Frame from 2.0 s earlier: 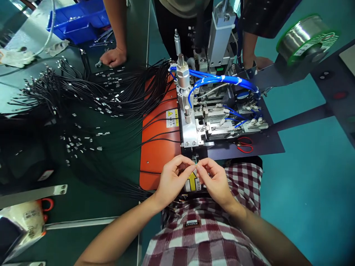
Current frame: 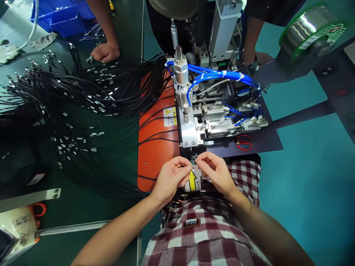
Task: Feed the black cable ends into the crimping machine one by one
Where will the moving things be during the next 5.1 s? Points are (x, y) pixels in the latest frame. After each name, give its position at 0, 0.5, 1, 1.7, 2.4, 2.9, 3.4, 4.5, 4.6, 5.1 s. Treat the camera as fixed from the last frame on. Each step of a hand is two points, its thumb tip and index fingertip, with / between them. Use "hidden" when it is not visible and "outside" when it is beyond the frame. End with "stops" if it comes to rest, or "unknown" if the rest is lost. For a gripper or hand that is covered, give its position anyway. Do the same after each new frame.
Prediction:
black cable: (143, 177) (144, 176) (144, 177) (144, 177) (144, 177) (143, 178) (145, 177) (145, 164) stops
left hand: (194, 165)/(190, 166) (195, 170)/(192, 169) (194, 168)/(193, 168) (194, 168)/(193, 167) (193, 167)/(191, 169) (194, 168)/(192, 171) (196, 170)/(193, 171) (188, 160)/(194, 155) stops
right hand: (197, 161)/(197, 164) (198, 164)/(198, 169) (196, 166)/(197, 168) (196, 168)/(197, 171) (196, 167)/(197, 171) (197, 168)/(195, 171) (197, 169)/(199, 174) (198, 153)/(200, 157) stops

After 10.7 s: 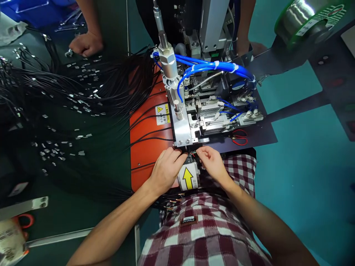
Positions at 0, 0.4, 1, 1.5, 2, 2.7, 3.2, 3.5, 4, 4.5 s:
black cable: (138, 168) (138, 167) (137, 167) (137, 166) (138, 168) (140, 166) (137, 170) (138, 169) (136, 165) (135, 148)
left hand: (182, 160)/(187, 154) (183, 160)/(187, 155) (182, 160)/(187, 155) (183, 160)/(188, 155) (181, 161)/(189, 154) (185, 163)/(191, 154) (184, 162)/(191, 154) (184, 162)/(190, 154) (164, 175)/(166, 158) (163, 161)/(165, 146)
right hand: (196, 151)/(196, 156) (196, 155)/(196, 158) (194, 149)/(195, 154) (193, 149)/(196, 155) (193, 148)/(195, 155) (194, 147)/(196, 155) (194, 148)/(196, 155) (194, 148)/(196, 155) (194, 149)/(196, 155) (213, 149)/(209, 152)

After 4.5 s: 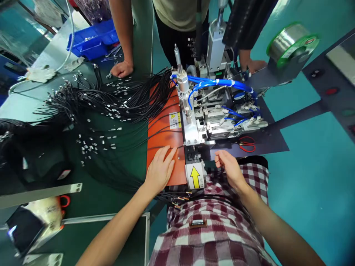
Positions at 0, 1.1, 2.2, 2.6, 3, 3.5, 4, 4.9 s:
black cable: hidden (145, 172) (153, 168) stops
left hand: (173, 159)/(176, 146) (161, 172)/(164, 171) (197, 166)/(199, 169) (196, 165)/(197, 168) (196, 164)/(194, 166) (196, 166)/(196, 168) (199, 163)/(198, 165) (197, 162)/(195, 164)
right hand: (218, 150)/(215, 154) (205, 165)/(204, 162) (209, 160)/(206, 159) (209, 168)/(203, 161) (207, 173)/(200, 163) (202, 160)/(203, 166) (200, 166)/(200, 170) (198, 161)/(200, 164)

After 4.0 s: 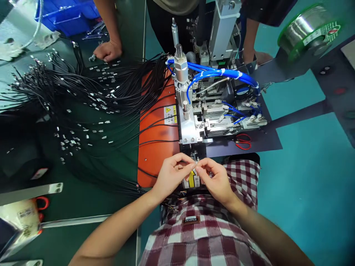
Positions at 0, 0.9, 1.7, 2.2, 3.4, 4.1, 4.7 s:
left hand: (196, 165)/(194, 166) (194, 163)/(192, 165) (194, 163)/(191, 165) (194, 163)/(190, 166) (195, 164)/(191, 168) (186, 158)/(193, 153) (186, 157)/(193, 153)
right hand: (196, 167)/(196, 171) (195, 162)/(196, 165) (193, 164)/(195, 166) (193, 163)/(195, 165) (197, 171)/(197, 175) (198, 150)/(199, 155) (197, 150)/(199, 154)

